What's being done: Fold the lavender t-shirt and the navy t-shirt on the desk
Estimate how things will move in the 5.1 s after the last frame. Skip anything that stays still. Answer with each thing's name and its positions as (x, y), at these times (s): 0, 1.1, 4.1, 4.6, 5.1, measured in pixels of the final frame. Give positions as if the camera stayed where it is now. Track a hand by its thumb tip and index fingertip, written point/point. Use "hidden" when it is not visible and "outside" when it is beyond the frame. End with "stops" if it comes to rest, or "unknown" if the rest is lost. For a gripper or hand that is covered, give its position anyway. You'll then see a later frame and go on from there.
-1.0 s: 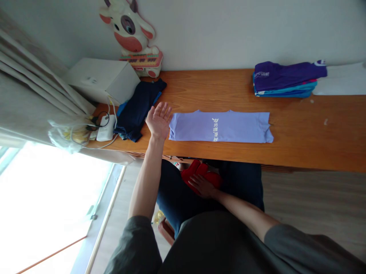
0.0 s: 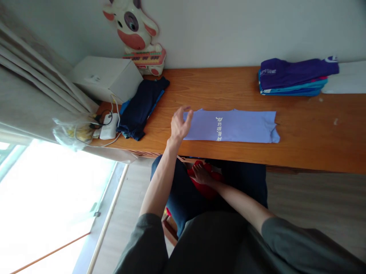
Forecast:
left hand: (192, 110)/(191, 107) (200, 123)/(195, 113) unknown

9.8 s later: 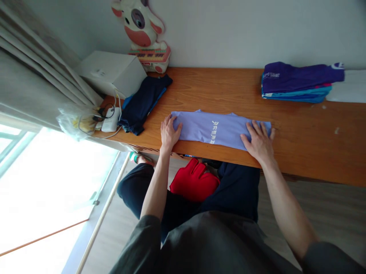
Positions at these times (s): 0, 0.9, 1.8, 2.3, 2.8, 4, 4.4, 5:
lavender t-shirt: (218, 129) (217, 130) (212, 138) (211, 140) (210, 141) (214, 133) (214, 134) (221, 135)
left hand: (180, 125)/(177, 117) (182, 126)/(175, 116) (176, 139)/(170, 130) (168, 150)/(166, 149) (175, 147)/(172, 143) (244, 150)/(233, 125) (234, 148)/(224, 128) (218, 133)/(214, 123)
right hand: (243, 135)/(246, 122) (242, 135)/(246, 123) (239, 143)/(241, 127) (238, 143)/(239, 128) (243, 142)/(242, 131) (238, 115)/(223, 121) (223, 131)/(230, 110) (235, 136)/(235, 115)

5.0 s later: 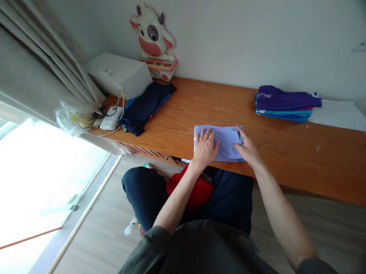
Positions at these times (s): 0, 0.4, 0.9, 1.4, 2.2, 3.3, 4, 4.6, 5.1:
lavender t-shirt: (219, 143) (221, 145) (220, 144) (221, 144) (226, 145) (287, 97) stops
left hand: (217, 140)/(214, 131) (225, 145)/(219, 133) (229, 147)/(221, 133) (230, 148)/(221, 132) (233, 147)/(224, 133) (215, 139)/(219, 137) (160, 114)/(159, 108) (150, 117)/(148, 111) (148, 115)/(148, 110)
right hand: (232, 144)/(233, 125) (234, 148)/(238, 130) (232, 145)/(240, 144) (236, 146)/(243, 139) (240, 146)/(238, 134) (304, 100)/(300, 92) (249, 118)/(246, 105) (235, 127)/(233, 116) (234, 127)/(233, 117)

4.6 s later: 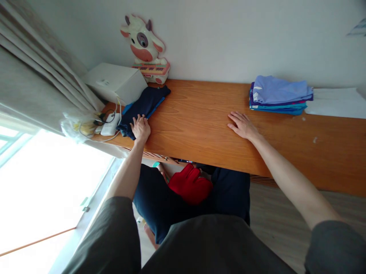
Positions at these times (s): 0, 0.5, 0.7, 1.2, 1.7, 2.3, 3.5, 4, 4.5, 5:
navy t-shirt: (143, 109) (144, 109) (144, 109) (150, 111) (202, 139) (233, 153) (237, 159) (237, 164) (248, 173) (244, 180)
left hand: (146, 120)/(145, 116) (145, 119)/(144, 115) (145, 119)/(145, 115) (155, 121)/(157, 115) (217, 159)/(224, 155) (245, 179)/(248, 177) (209, 175)/(217, 172) (227, 189)/(234, 186) (228, 195)/(236, 184) (208, 172)/(202, 165)
right hand: (229, 124)/(227, 114) (229, 124)/(228, 114) (229, 124)/(228, 115) (232, 122)/(231, 116) (232, 122)/(231, 115) (237, 134)/(233, 130) (238, 150)/(231, 146) (261, 159)/(261, 162) (260, 191)/(254, 180) (250, 157)/(246, 144)

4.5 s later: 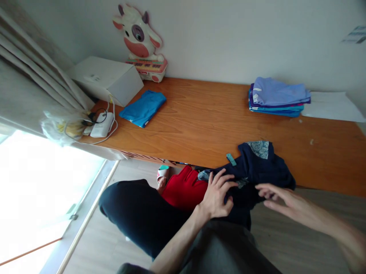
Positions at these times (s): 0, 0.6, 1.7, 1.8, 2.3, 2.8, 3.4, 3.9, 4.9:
navy t-shirt: (252, 177) (246, 184) (234, 143) (226, 147) (218, 134) (219, 135) (222, 128) (226, 138) (224, 140)
left hand: (230, 199)/(239, 187) (209, 174)/(202, 168) (208, 108)/(208, 95) (212, 143)/(214, 135) (202, 122)/(203, 116) (180, 163)/(194, 155) (184, 130)/(182, 131) (183, 125)/(179, 138) (184, 134)/(181, 143)
right hand: (262, 194)/(256, 183) (251, 159)/(246, 146) unknown

